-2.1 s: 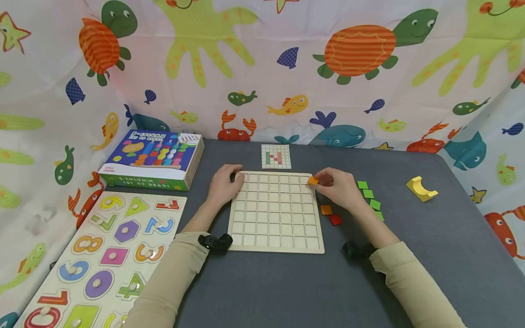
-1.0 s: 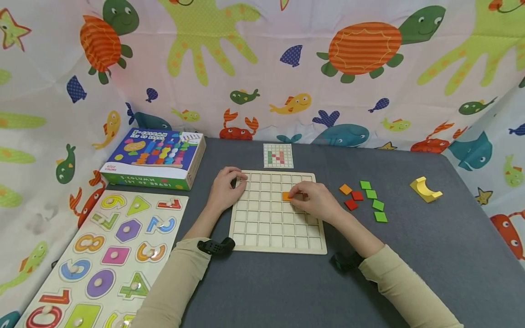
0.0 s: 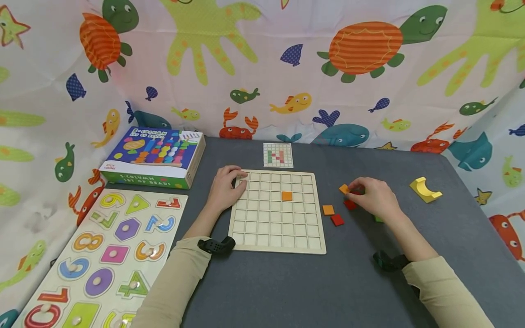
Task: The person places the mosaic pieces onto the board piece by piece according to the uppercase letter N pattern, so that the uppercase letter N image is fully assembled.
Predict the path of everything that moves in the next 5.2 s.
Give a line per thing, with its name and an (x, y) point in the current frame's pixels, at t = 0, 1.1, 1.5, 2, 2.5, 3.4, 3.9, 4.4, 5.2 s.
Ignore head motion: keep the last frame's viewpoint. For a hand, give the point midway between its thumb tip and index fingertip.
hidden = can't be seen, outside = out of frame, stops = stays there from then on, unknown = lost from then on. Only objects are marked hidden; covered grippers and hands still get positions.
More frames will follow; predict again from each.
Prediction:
orange square tile: (345, 190) (305, 197) (289, 205) stops
orange square tile: (328, 210) hidden hidden hidden (327, 209) (328, 209) (308, 209) (288, 217) (287, 217)
right hand: (348, 192) (310, 199) (293, 209) (296, 207) (325, 209) (329, 209) (310, 210) (293, 220) (291, 219)

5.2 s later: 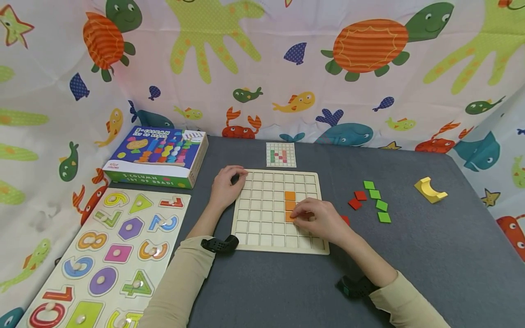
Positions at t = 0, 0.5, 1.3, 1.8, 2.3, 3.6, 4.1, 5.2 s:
red square tile: (345, 220) (344, 219) (342, 219) (304, 224) (292, 228) stops
red square tile: (355, 204) (355, 204) (355, 204) (355, 204) (355, 204) (354, 203) (351, 202) (282, 216)
right hand: (294, 219) (328, 212) (342, 219) (308, 227) (295, 232) (357, 206) (353, 206) (287, 219)

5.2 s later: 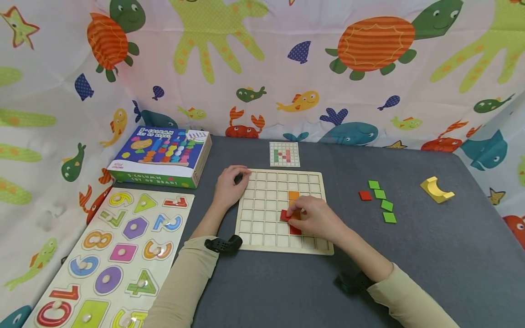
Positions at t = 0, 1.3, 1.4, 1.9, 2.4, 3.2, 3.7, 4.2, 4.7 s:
red square tile: (365, 195) (365, 195) (365, 195) (361, 195) (353, 197) (289, 204) (270, 205) stops
right hand: (291, 219) (344, 196) (354, 194) (361, 195) (355, 197) (292, 205) (275, 207) (276, 204) (312, 193)

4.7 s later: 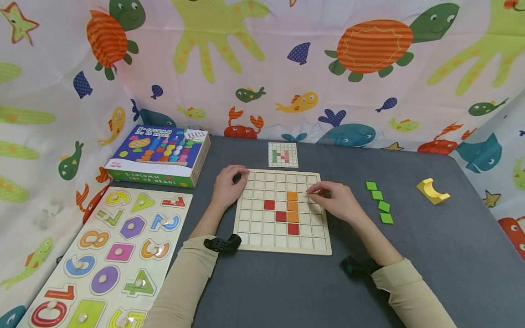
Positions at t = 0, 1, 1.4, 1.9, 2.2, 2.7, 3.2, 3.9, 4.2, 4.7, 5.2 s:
green square tile: (371, 186) (355, 186) (349, 185) (312, 188) (292, 191) (263, 195) (258, 194) stops
green square tile: (377, 195) (377, 195) (377, 195) (377, 195) (377, 195) (377, 195) (377, 195) (377, 195) (377, 196) (376, 196) (367, 193)
right hand: (310, 193) (356, 186) (349, 185) (314, 187) (292, 191) (263, 196) (259, 196) (299, 188) (340, 190) (375, 196) (368, 193)

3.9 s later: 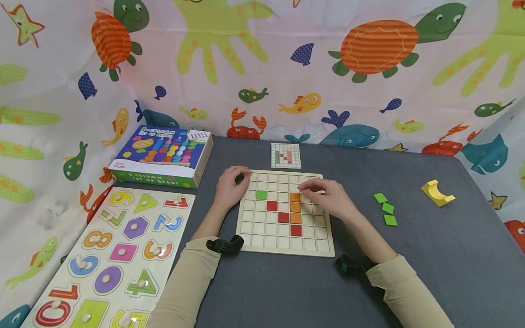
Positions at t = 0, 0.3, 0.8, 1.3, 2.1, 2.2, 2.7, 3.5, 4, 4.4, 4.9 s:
green square tile: (381, 198) (380, 198) (380, 198) (371, 194) (301, 201) (295, 202) (267, 206) (260, 205) stops
right hand: (302, 189) (343, 191) (378, 197) (372, 195) (304, 201) (296, 203) (270, 207) (263, 207) (278, 203) (315, 202) (375, 205)

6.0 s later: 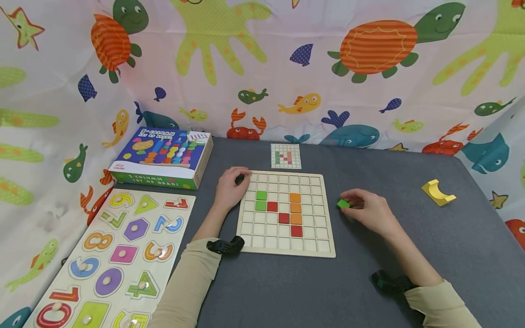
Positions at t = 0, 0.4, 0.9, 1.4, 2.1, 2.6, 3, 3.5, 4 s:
green square tile: (343, 204) (314, 203) (272, 214) (261, 216) stops
green square tile: (391, 220) (391, 220) (391, 220) (391, 220) (391, 220) (391, 220) (389, 220) (388, 219) (368, 214)
right hand: (342, 202) (312, 203) (271, 214) (260, 216) (275, 211) (338, 206) (378, 213) (385, 218) (366, 213)

